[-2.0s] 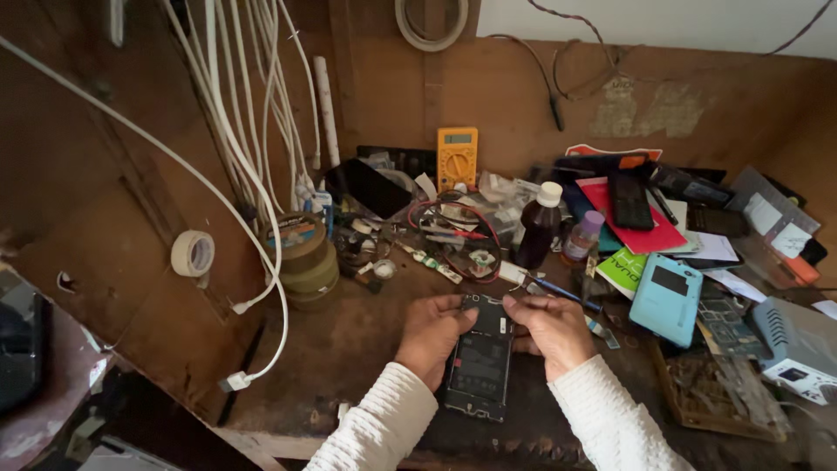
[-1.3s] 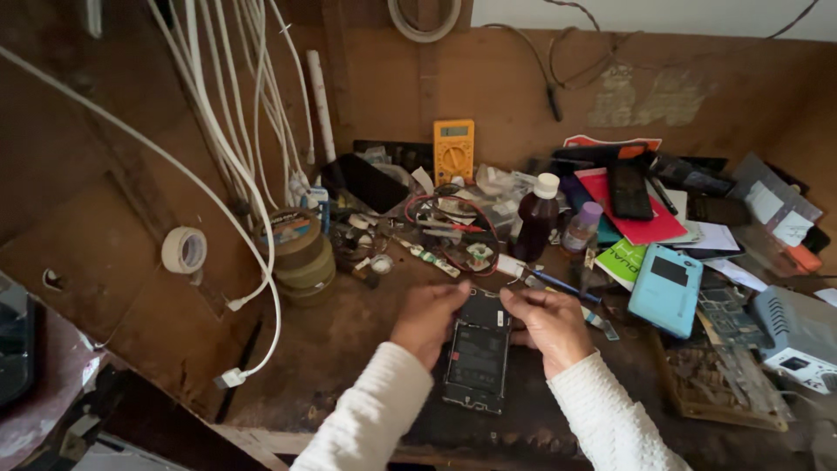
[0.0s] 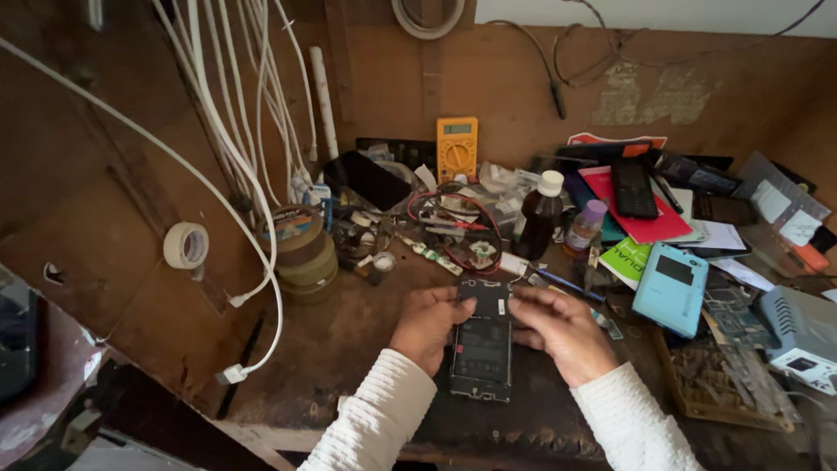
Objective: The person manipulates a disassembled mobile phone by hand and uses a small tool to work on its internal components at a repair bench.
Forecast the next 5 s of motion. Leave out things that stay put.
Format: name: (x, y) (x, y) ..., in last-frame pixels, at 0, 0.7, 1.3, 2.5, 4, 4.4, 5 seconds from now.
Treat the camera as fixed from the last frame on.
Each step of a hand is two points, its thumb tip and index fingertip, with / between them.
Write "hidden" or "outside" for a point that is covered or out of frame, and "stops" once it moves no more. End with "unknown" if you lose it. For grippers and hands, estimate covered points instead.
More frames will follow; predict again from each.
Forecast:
disassembled black smartphone: (483, 340) (482, 344) (488, 336) (482, 326) hidden (499, 324) (499, 324)
blue precision screwdriver: (565, 284) (565, 284) (565, 284) (564, 266) (611, 299) (606, 303) (630, 291)
metal tweezers: hidden hidden hidden (562, 321) (560, 303) (515, 271) (520, 268)
slim white and yellow packet: (598, 317) (598, 317) (598, 317) (598, 317) (598, 317) (573, 296) (600, 289)
left hand: (474, 302)/(480, 299) (476, 298)/(482, 292) (508, 328)/(475, 284) (478, 359)/(468, 300) (509, 319)/(527, 306) (491, 288)/(498, 272) (503, 294)/(499, 276)
right hand: (518, 305)/(511, 293) (516, 297)/(508, 294) (523, 291)/(516, 292) (576, 279)/(580, 274) (595, 321)/(613, 296) (599, 316)/(608, 298) (617, 303)/(631, 303)

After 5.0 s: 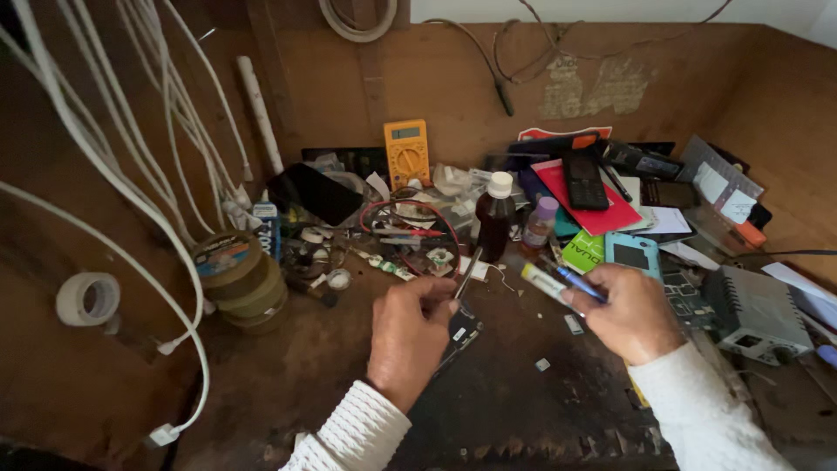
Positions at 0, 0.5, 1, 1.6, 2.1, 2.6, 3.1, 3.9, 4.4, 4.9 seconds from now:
disassembled black smartphone: (454, 338) (454, 338) (440, 335) (429, 338) (426, 338) (429, 334) (433, 345) (429, 341) (428, 341) (435, 336)
blue precision screwdriver: (581, 284) (584, 302) (560, 278) (493, 271) (508, 266) (505, 274) (500, 285) (449, 290) (446, 296) (475, 267)
metal tweezers: (467, 276) (548, 316) (511, 333) stops
slim white and yellow packet: (551, 287) (563, 298) hidden hidden hidden hidden hidden (536, 310) stops
left hand: (453, 304)/(449, 286) (531, 345)/(534, 341) (451, 356)/(418, 298) (440, 367)/(405, 308) (440, 364)/(404, 310) (443, 363)/(398, 298) (437, 330)/(433, 304) (425, 288)/(427, 294) stops
right hand: (569, 298)/(582, 297) (588, 314)/(596, 309) (547, 292)/(552, 286) (479, 286)/(497, 280) (501, 276)/(509, 270) (496, 287)/(506, 293) (475, 294)/(475, 297) (437, 301)/(444, 290) (437, 307)/(442, 297) (461, 285)/(459, 287)

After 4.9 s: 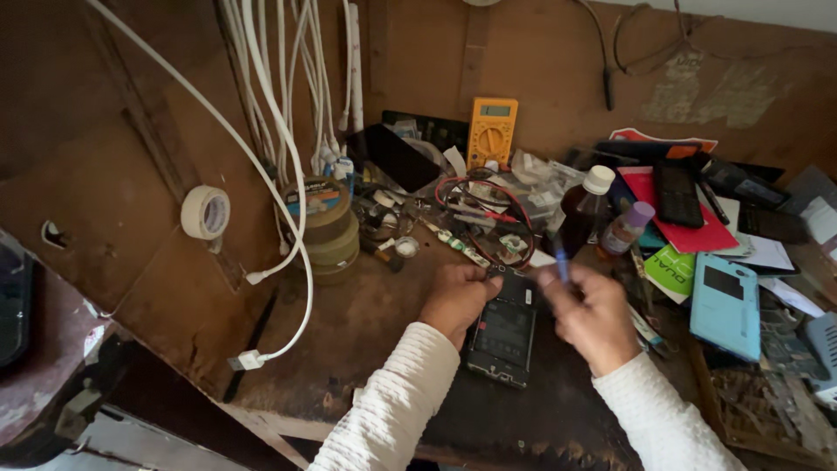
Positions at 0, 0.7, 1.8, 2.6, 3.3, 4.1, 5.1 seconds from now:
blue precision screwdriver: (564, 266) (533, 287) (539, 285) (554, 269) (536, 292) (525, 286) (539, 281)
right hand: (546, 281)/(540, 282) (520, 300)/(527, 289) (527, 296)/(534, 291) (544, 281)/(548, 276) (526, 305)/(536, 293) (516, 297)/(528, 286) (522, 295)/(527, 291)

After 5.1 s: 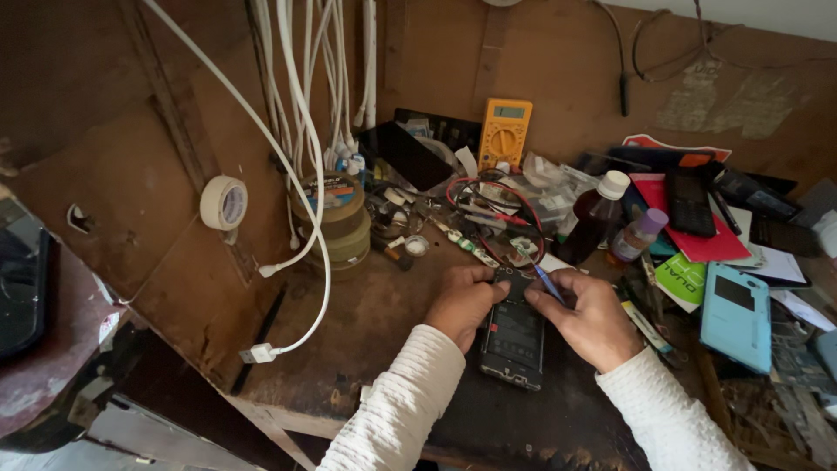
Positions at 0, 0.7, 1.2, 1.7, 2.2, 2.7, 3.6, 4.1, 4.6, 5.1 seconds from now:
disassembled black smartphone: (515, 330) (515, 330) (515, 332) (515, 331) (515, 333) (514, 333) (511, 340) (513, 341) (517, 350) (515, 354)
blue precision screwdriver: (549, 284) (546, 285) (541, 290) (547, 283) (541, 289) (562, 270) (600, 265) (588, 255) (541, 257) (531, 262)
left hand: (508, 285)/(513, 281) (509, 284)/(514, 282) (509, 286)/(513, 283) (510, 286)/(514, 281) (508, 286)/(514, 281) (511, 289)/(519, 279) (513, 291)/(516, 286) (518, 290)/(526, 284) (523, 295)/(531, 294) (523, 300)/(529, 302)
right hand: (532, 297)/(536, 293) (527, 298)/(536, 293) (527, 296)/(539, 289) (535, 293)/(543, 290) (524, 301)/(539, 294) (551, 282)/(551, 289) (589, 273)/(587, 286) (576, 264)/(576, 284) (527, 273)/(520, 268) (522, 279)/(524, 277)

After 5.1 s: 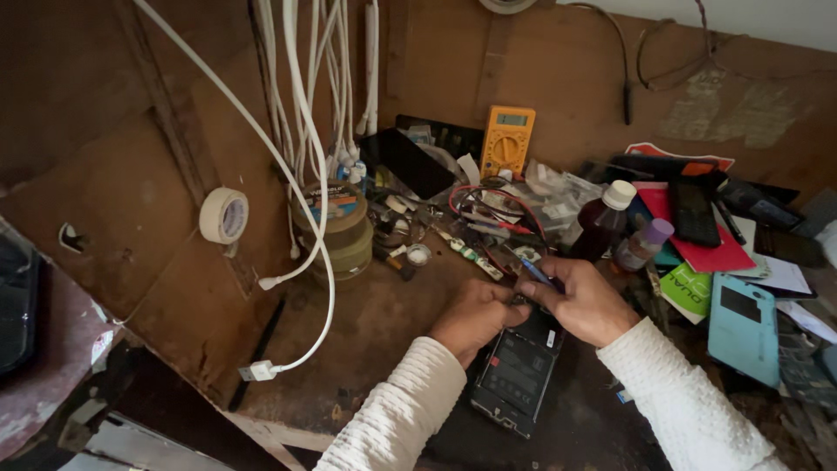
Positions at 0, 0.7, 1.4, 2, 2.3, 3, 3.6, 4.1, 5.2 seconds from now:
disassembled black smartphone: (519, 366) (518, 368) (516, 361) (511, 350) stops
blue precision screwdriver: (536, 272) (536, 276) (582, 241) (642, 268) (624, 244) (580, 248) (577, 253) stops
left hand: (528, 311)/(534, 314) (526, 314)/(533, 315) (524, 312)/(533, 309) (526, 298)/(533, 279) (532, 300)/(540, 271) (529, 299)/(534, 274) (531, 294)/(534, 276) (531, 295)/(531, 276) (526, 279)/(530, 279)
right hand: (527, 289)/(529, 288) (524, 294)/(525, 287) (573, 251)/(557, 260) (626, 273)/(626, 262) (616, 247)/(614, 232) (577, 248)/(610, 211) (577, 250)/(610, 217) stops

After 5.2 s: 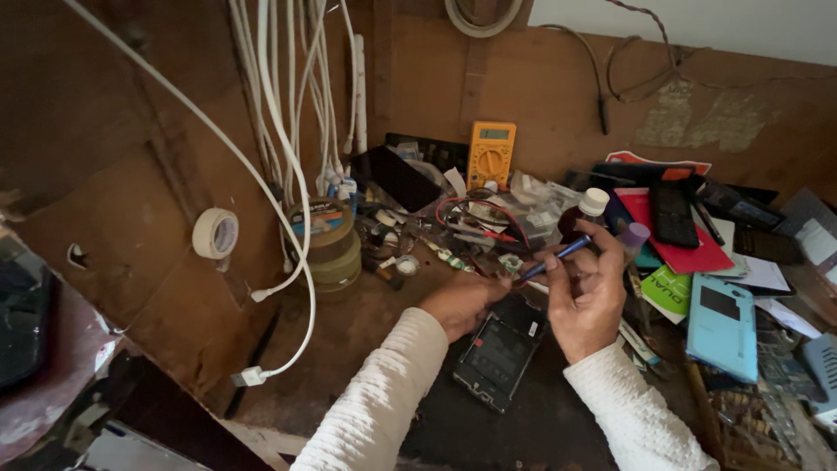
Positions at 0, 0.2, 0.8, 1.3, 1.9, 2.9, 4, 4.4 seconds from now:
disassembled black smartphone: (501, 352) (501, 352) (500, 351) (501, 352) (500, 351) (499, 354) (460, 361) (470, 355)
blue precision screwdriver: (552, 259) (552, 259) (565, 256) (568, 257) (570, 256) (582, 260) (538, 284) (531, 286)
left hand: (510, 285)/(514, 285) (509, 285)/(509, 287) (507, 289)/(510, 288) (514, 305)/(528, 284) (514, 307)/(521, 289) (515, 319)/(514, 301) (482, 323)/(483, 308) (490, 317)/(495, 305)
right hand: (550, 258)/(579, 224) (551, 257)/(581, 225) (562, 252)/(595, 223) (565, 254)/(601, 224) (568, 253)/(601, 225) (587, 253)/(613, 231) (514, 309)/(531, 299) (520, 307)/(525, 294)

